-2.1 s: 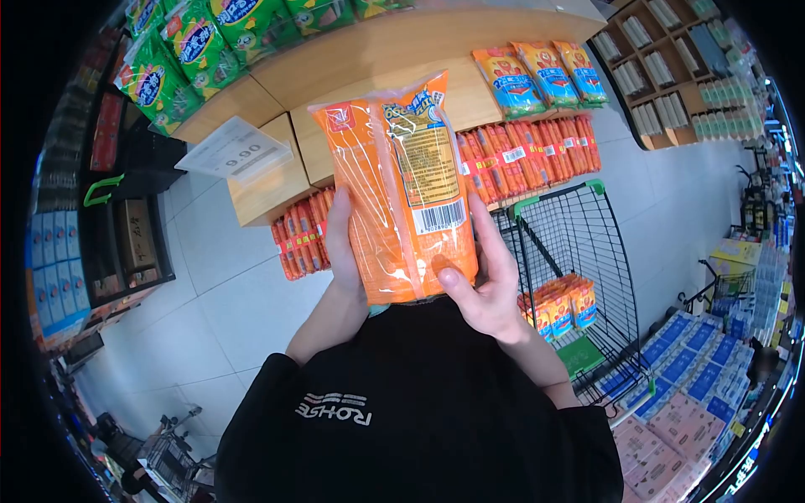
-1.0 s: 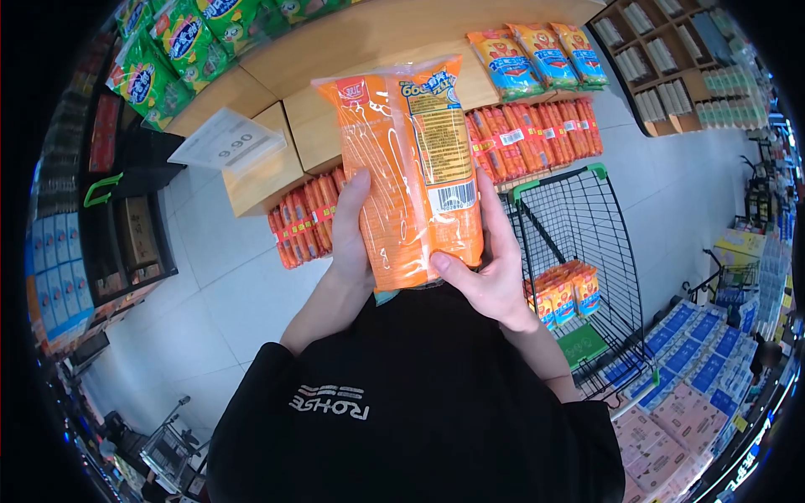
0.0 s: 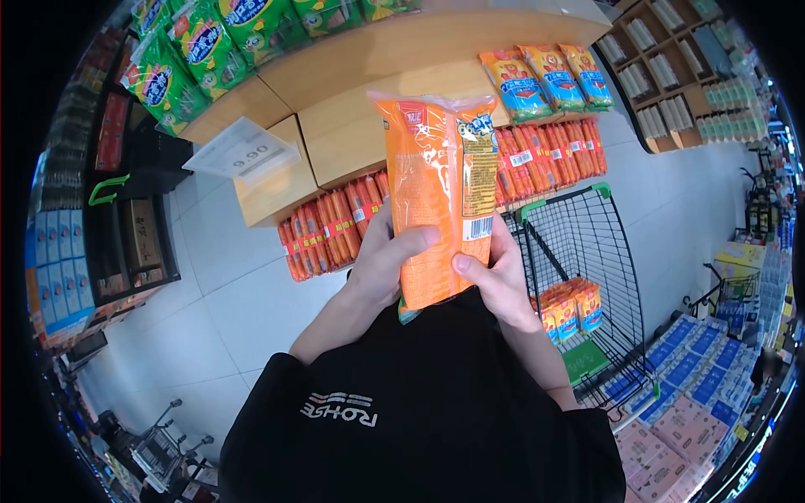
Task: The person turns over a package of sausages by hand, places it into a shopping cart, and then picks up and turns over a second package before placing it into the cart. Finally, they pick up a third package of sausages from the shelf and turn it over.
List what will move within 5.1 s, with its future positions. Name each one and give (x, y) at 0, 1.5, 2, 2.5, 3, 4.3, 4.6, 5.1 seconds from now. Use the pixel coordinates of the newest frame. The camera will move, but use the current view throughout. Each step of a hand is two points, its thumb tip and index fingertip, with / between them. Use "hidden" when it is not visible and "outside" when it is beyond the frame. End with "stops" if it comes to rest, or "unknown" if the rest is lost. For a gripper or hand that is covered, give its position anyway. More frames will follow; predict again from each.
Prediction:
orange and blue sausage package: (438, 199) (449, 195) (449, 199) (440, 195) (451, 200) (458, 219) (455, 212) (529, 238)
left hand: (432, 232)/(437, 189) (440, 227)/(435, 188) (431, 219)/(436, 188) (424, 217)/(428, 179) (426, 215)/(439, 182) (432, 243)/(443, 215) (422, 223)/(423, 194) (501, 255)/(502, 213)
right hand: (452, 259)/(462, 203) (455, 262)/(469, 212) (484, 243)/(482, 226) (476, 245)/(479, 222) (475, 252)/(474, 217) (492, 261)/(480, 234) (490, 240)/(474, 219) (577, 272)/(562, 255)

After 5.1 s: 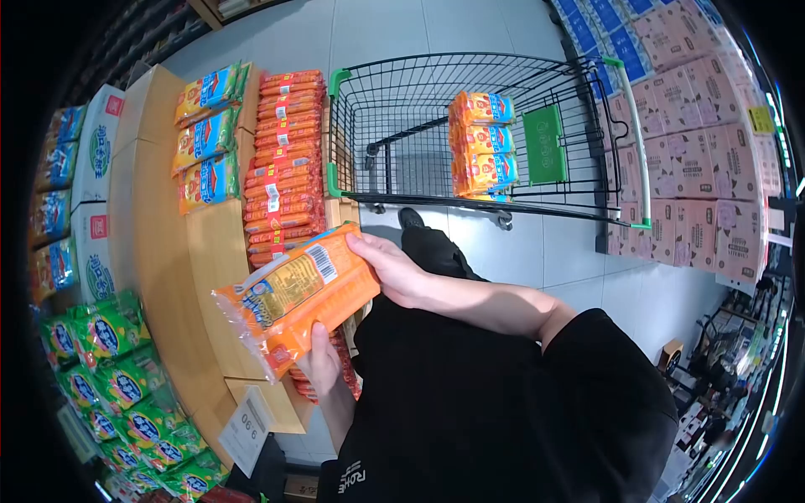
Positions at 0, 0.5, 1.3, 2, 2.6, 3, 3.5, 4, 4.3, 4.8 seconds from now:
orange and blue sausage package: (298, 297) (425, 225) (488, 154) (485, 146) (502, 138) (497, 137) (488, 141) stops
left hand: (312, 327)/(279, 307) (395, 210)/(396, 205) (477, 129)/(476, 136) (464, 132)/(465, 138) (489, 125)/(491, 122) (483, 130)/(486, 129) (478, 135)/(478, 133) (478, 137)/(472, 128) (471, 130)/(469, 127) (453, 141)/(457, 139)
right hand: (349, 235)/(330, 244) (466, 175)/(457, 186) (516, 138)/(514, 139) (516, 130)/(519, 129) (537, 118)/(524, 119) (527, 125)/(524, 123) (518, 134)/(517, 126) (494, 139)/(503, 126) (492, 139)/(499, 126) (485, 137)/(487, 131)

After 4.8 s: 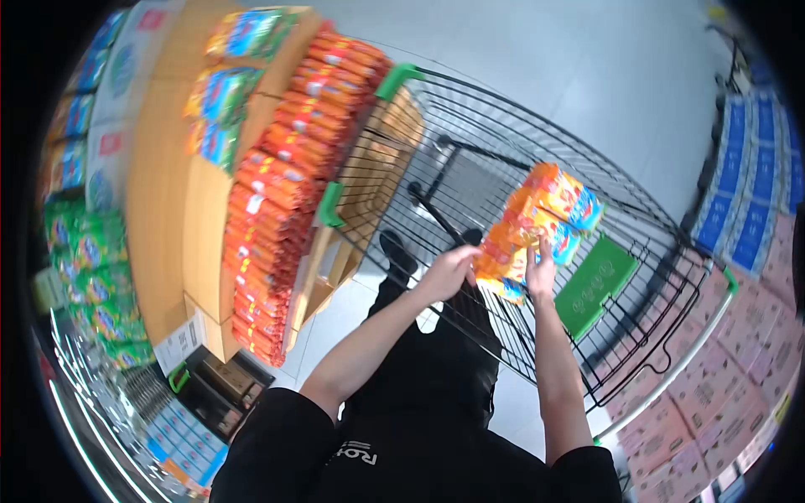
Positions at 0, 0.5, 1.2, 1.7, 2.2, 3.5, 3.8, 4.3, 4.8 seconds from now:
orange and blue sausage package: (215, 142) (215, 142) (215, 142) (215, 142) (205, 143) (187, 237) (162, 292) (151, 310) (145, 313)
left hand: (471, 257)/(481, 253) (279, 320)/(286, 314) (236, 345)/(243, 340) (221, 321)/(230, 319) (195, 239)/(205, 229) (183, 273)/(182, 259) (148, 304)/(164, 282) (130, 346)/(133, 315) (130, 340)/(127, 320)
right hand: (531, 249)/(542, 239) (345, 280)/(352, 265) (206, 238)/(217, 232) (216, 141)/(231, 138) (216, 137)/(224, 140) (181, 259)/(182, 240) (173, 339)/(148, 309) (150, 340)/(147, 314) (142, 340)/(139, 312)

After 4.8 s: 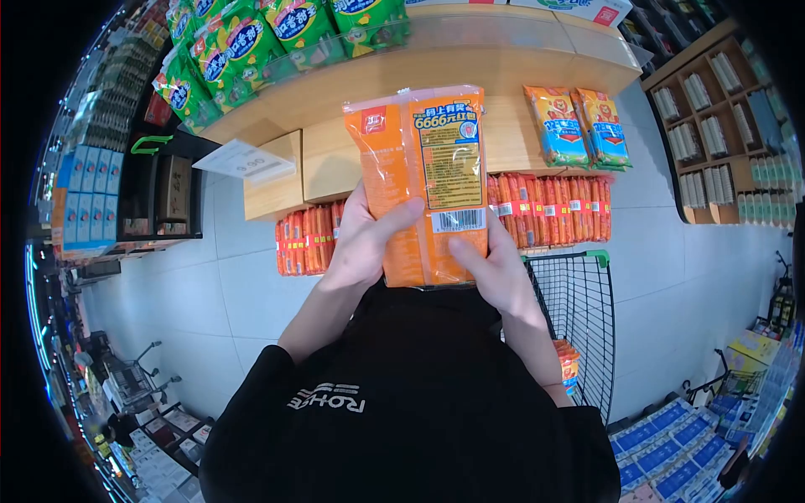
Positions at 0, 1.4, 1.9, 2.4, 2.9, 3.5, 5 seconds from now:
left hand: (415, 202)/(412, 167) (399, 219)/(399, 172) (397, 216)/(405, 174) (402, 213)/(408, 169) (403, 224)/(414, 176) (405, 212)/(412, 173) (406, 213)/(409, 169)
right hand: (451, 240)/(451, 199) (452, 266)/(477, 187) (452, 264)/(475, 189) (452, 261)/(480, 181) (456, 269)/(468, 198) (444, 279)/(443, 234) (449, 274)/(446, 228)

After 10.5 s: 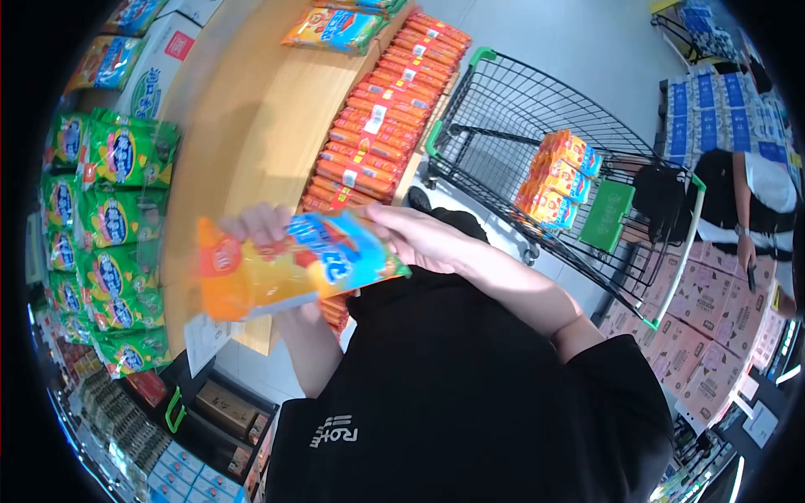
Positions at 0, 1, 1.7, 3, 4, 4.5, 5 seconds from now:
orange and blue sausage package: (299, 263) (352, 282) (433, 258) (558, 199) stops
left hand: (213, 252)/(243, 244) (306, 279)/(318, 253) (406, 250)/(411, 241) (546, 180)/(541, 190) (553, 192)/(550, 197) (547, 184)/(541, 186) (537, 165)/(535, 163)
right hand: (373, 211)/(351, 222) (374, 229)/(376, 225) (472, 232)/(466, 234) (579, 202)/(573, 202) (566, 203)/(584, 206) (567, 201)/(583, 206) (559, 191)/(561, 194)

